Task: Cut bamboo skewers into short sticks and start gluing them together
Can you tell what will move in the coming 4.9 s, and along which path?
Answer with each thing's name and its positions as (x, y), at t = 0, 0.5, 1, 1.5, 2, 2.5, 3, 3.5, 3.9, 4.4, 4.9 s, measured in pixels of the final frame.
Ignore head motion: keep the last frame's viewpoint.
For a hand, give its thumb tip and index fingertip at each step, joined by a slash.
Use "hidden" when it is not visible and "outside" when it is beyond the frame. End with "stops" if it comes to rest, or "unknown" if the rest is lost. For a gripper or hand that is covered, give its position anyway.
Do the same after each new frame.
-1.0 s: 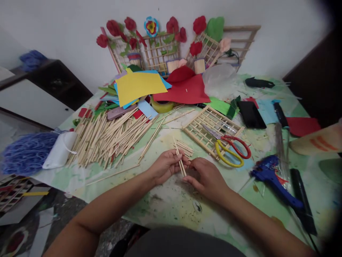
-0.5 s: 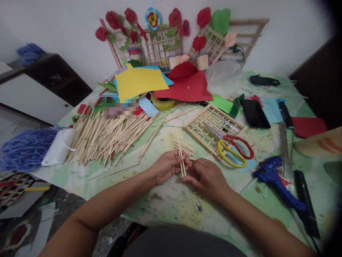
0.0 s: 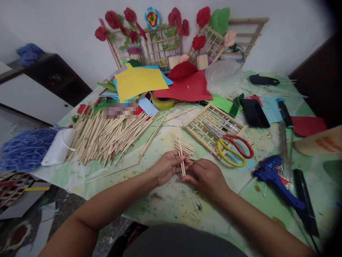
scissors with red and yellow handles: (227, 142) (227, 142) (224, 140) (233, 140) (210, 164) (209, 168) (209, 170) (209, 170) (207, 168) stops
long bamboo skewer: (181, 153) (181, 152) (185, 158) (178, 140) (180, 142) (187, 146) (191, 146) (191, 145) (191, 144) stops
short bamboo stick: (181, 164) (182, 164) (183, 161) (177, 156) (177, 158) (181, 163) (183, 162) hidden hidden hidden hidden
left hand: (187, 157)/(187, 156) (187, 154)/(185, 157) (188, 163)/(193, 165) (184, 152)/(184, 154) (184, 155)/(184, 154) (189, 161)/(188, 163) (188, 163)/(189, 169) (188, 164)/(188, 169) (186, 158)/(185, 158) (185, 155)/(184, 163) (185, 155)/(185, 157)
right hand: (182, 179)/(191, 174) (184, 178)/(193, 172) (226, 148)/(230, 138) (226, 148)/(236, 130) (208, 169)/(207, 152) (205, 175)/(203, 154) (203, 178)/(202, 154) (203, 176)/(200, 155) (202, 172)/(201, 154) stops

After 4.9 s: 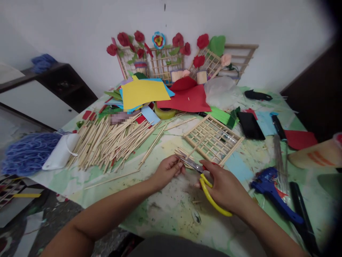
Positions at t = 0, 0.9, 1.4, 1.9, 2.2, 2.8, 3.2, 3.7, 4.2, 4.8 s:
scissors with red and yellow handles: (205, 176) (229, 164) stops
black smartphone: (251, 126) (251, 126) (251, 126) (251, 126) (251, 126) (251, 126) (248, 124) (246, 123) (253, 117) (194, 147)
long bamboo skewer: (192, 152) (186, 167) (183, 164) (186, 178) (187, 187) (184, 173) (177, 161) (178, 162) (177, 165) hidden
left hand: (185, 164)/(184, 167) (181, 170)/(186, 167) (181, 160)/(182, 165) (184, 165)/(185, 165) (184, 165)/(182, 164) (178, 155)/(174, 158) (171, 147)/(169, 151) (172, 151)/(171, 155) (171, 153)/(171, 145) (183, 153)/(197, 140)
right hand: (200, 183)/(199, 163) (194, 169)/(193, 171) (191, 168)/(187, 172) (181, 168)/(178, 175) (180, 169)/(182, 180) (230, 131)/(229, 131) (243, 123)/(261, 124) (246, 120)/(253, 120) (250, 115)/(261, 116) (186, 144)/(197, 134)

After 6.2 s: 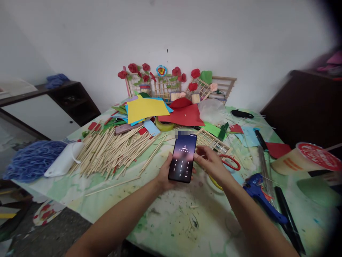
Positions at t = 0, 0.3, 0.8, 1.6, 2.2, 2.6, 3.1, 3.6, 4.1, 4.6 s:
left hand: (171, 152)/(192, 161) (169, 150)/(188, 155) (170, 150)/(190, 154) (170, 151)/(187, 157) (169, 151)/(189, 156) (170, 151)/(188, 156) (170, 151)/(188, 156) (170, 151)/(188, 156) (170, 151)/(188, 153) (171, 152)/(188, 153)
right hand: (194, 155)/(195, 148) (186, 164)/(185, 155) (186, 165)/(186, 159) (188, 160)/(186, 158) (186, 165)/(186, 158) (186, 164)/(186, 159) (186, 165)/(186, 159) (185, 164)/(186, 159) (186, 164)/(186, 159) (187, 160)/(186, 157)

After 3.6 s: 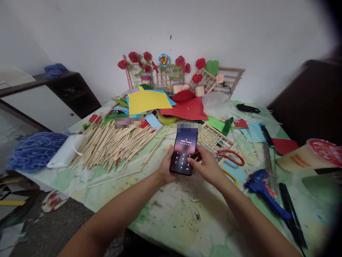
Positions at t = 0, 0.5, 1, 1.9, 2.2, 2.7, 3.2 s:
left hand: (173, 145)/(191, 151) (173, 145)/(192, 147) (174, 146)/(191, 147) (179, 146)/(183, 144) stops
right hand: (189, 159)/(189, 153) (189, 159)/(189, 153) (190, 155)/(189, 151) (191, 152)/(185, 150) (190, 155)/(186, 148) (185, 159)/(186, 148) (189, 155)/(186, 148)

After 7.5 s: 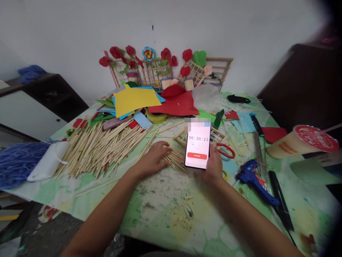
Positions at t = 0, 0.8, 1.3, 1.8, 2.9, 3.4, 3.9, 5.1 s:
black smartphone: (198, 145) (197, 145) (197, 145) (197, 145) (211, 133) (211, 123) (211, 116) (212, 116)
left hand: (171, 163)/(174, 153) (169, 158)/(168, 159) (168, 158)/(166, 160) (166, 159)/(163, 162) (174, 157)/(172, 160) (173, 157)/(173, 160) (174, 158)/(177, 159) (173, 158)/(178, 159)

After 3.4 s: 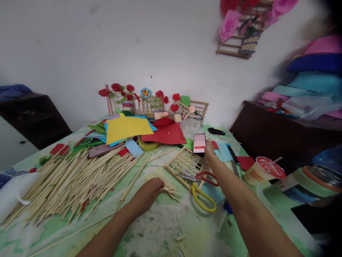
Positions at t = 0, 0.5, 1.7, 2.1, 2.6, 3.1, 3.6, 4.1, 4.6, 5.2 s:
black smartphone: (197, 152) (196, 146) stops
long bamboo skewer: (169, 193) (170, 194) (170, 195) (173, 182) (175, 185) (172, 193) (171, 193) (169, 189) (166, 187) (169, 185)
left hand: (164, 188)/(164, 191) (164, 189)/(168, 191) (164, 189)/(168, 190) (166, 184)/(169, 186) (173, 195)/(176, 198) (168, 197)/(171, 202) (173, 203)/(172, 208) (172, 194)/(170, 201) (170, 192)/(168, 198) (171, 193)/(169, 198)

